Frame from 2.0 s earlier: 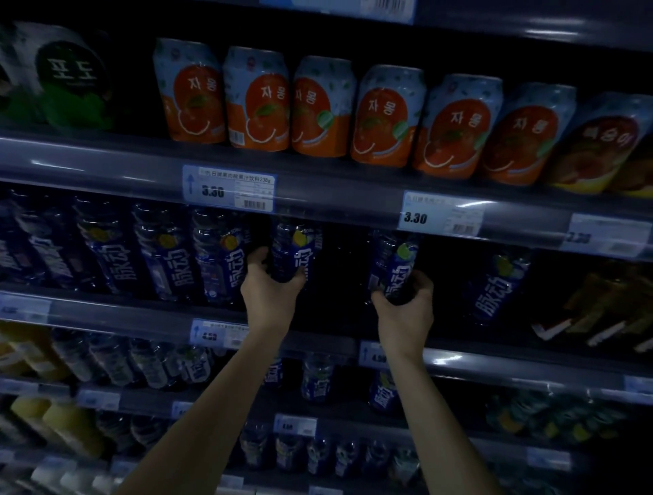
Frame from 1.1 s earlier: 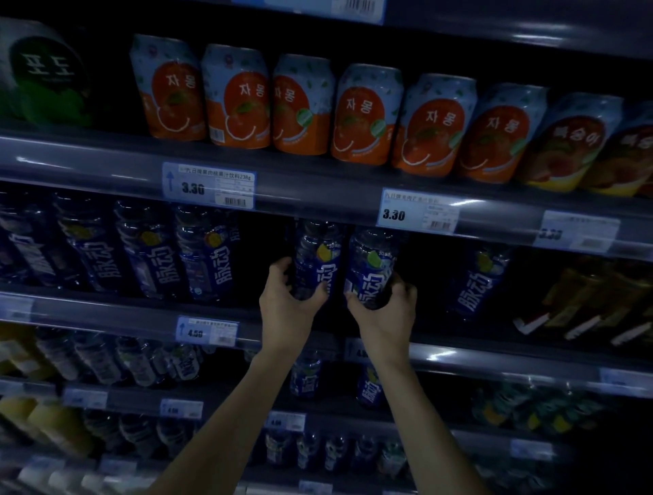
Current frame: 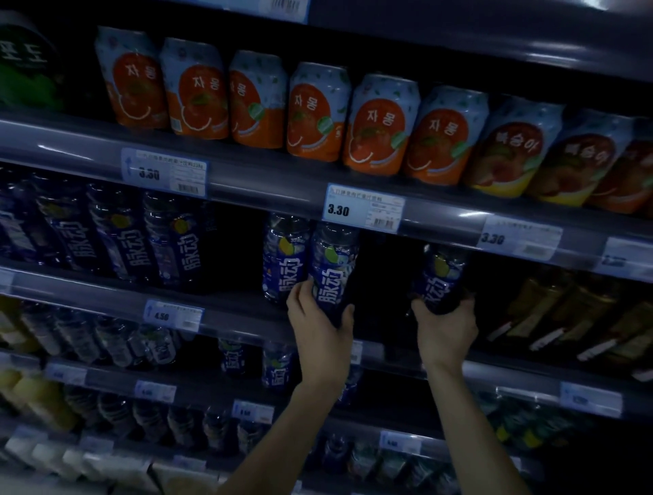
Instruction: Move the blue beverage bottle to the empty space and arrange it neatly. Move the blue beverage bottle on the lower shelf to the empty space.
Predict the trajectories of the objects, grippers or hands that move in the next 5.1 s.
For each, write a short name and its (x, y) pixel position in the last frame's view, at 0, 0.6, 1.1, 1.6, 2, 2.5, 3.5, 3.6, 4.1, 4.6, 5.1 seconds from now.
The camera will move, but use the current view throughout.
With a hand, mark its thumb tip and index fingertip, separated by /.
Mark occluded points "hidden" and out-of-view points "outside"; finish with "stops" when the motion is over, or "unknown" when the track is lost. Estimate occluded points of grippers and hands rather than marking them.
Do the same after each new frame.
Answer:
blue bottle with green lime label: (333, 267) (332, 267) (335, 264) (339, 266) (342, 270) (309, 288) (226, 292) (222, 293) (211, 320) (222, 389) (248, 413)
blue bottle with yellow fruit label: (440, 279) (413, 282) (410, 280) (410, 280) (405, 277) (401, 278) (332, 269) stops
left hand: (348, 303)/(312, 274) (343, 295)/(307, 277) (349, 288)/(306, 277) (357, 293)/(317, 270) (355, 297)/(316, 272) (347, 308)/(300, 280) (255, 330)/(224, 311) (249, 332)/(219, 310) (235, 361)/(205, 337) (235, 432)/(210, 399) (259, 459)/(235, 422)
right hand: (416, 298)/(448, 288) (396, 300)/(428, 285) (392, 303)/(423, 286) (392, 306)/(420, 285) (385, 305)/(411, 283) (383, 303)/(412, 283) (313, 291)/(346, 271) (313, 291)/(342, 273) (316, 332)/(339, 314) (262, 408)/(273, 385) (253, 439)/(272, 410)

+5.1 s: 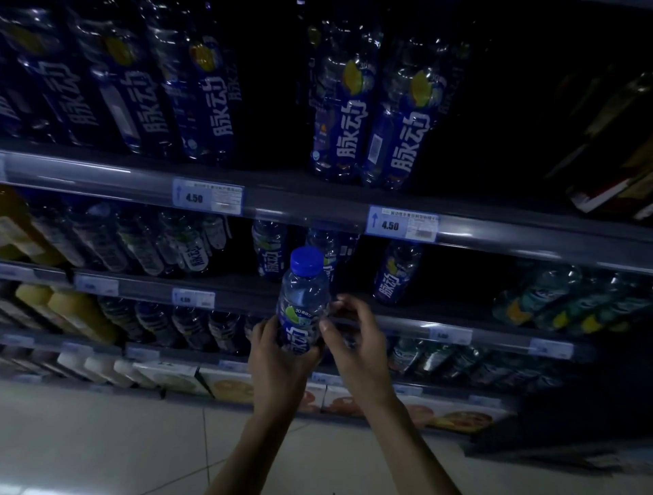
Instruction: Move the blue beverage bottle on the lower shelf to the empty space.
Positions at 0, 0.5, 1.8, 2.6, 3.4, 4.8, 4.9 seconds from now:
blue bottle with green lime label: (303, 304) (351, 298) (377, 265) (374, 265) (370, 268) stops
blue bottle with yellow fruit label: (396, 272) (396, 272) (396, 272) (396, 272) (402, 269) (414, 286) (421, 282)
left hand: (321, 346)/(290, 314) (356, 333)/(329, 306) (373, 280)/(341, 266) (374, 286)/(339, 269) (346, 310)/(331, 304) (356, 291)/(340, 271) (357, 286)/(343, 266)
right hand: (320, 322)/(334, 296) (381, 320)/(390, 300) (419, 323)/(428, 309) (418, 321)/(428, 307) (380, 282)/(402, 272) (383, 302)/(418, 279) (386, 298)/(423, 274)

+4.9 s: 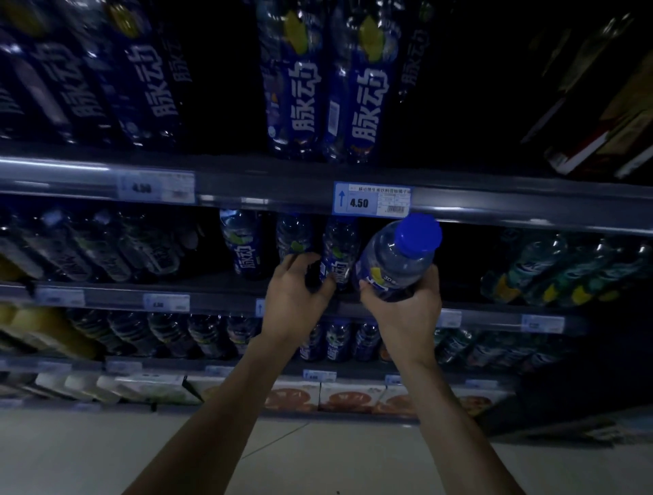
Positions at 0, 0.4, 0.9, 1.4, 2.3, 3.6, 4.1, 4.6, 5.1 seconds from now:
blue bottle with yellow fruit label: (396, 260) (421, 202) (462, 122) (459, 93) (424, 97) (423, 107) (426, 103) (433, 107) (433, 107)
left hand: (332, 273)/(317, 253) (326, 230)/(314, 206) (340, 201)/(318, 160) (355, 175)/(335, 141) (348, 189)/(327, 162) (321, 206)/(305, 168) (324, 199)/(305, 159) (304, 208)/(288, 174) (281, 268)/(266, 247)
right hand: (362, 283)/(401, 254) (372, 240)/(418, 205) (414, 152)/(463, 122) (414, 123)/(463, 86) (401, 109)/(428, 80) (402, 124)/(440, 99) (404, 124)/(434, 97) (390, 188)/(407, 169) (343, 263)/(358, 248)

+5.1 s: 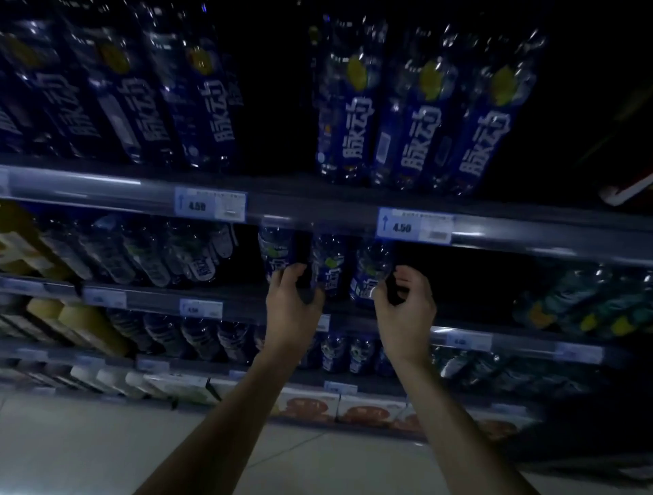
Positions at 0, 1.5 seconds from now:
blue bottle with green lime label: (370, 272) (364, 260)
left hand: (317, 284)/(303, 263) (329, 273)/(301, 254)
right hand: (379, 283)/(394, 268) (351, 278)/(367, 263)

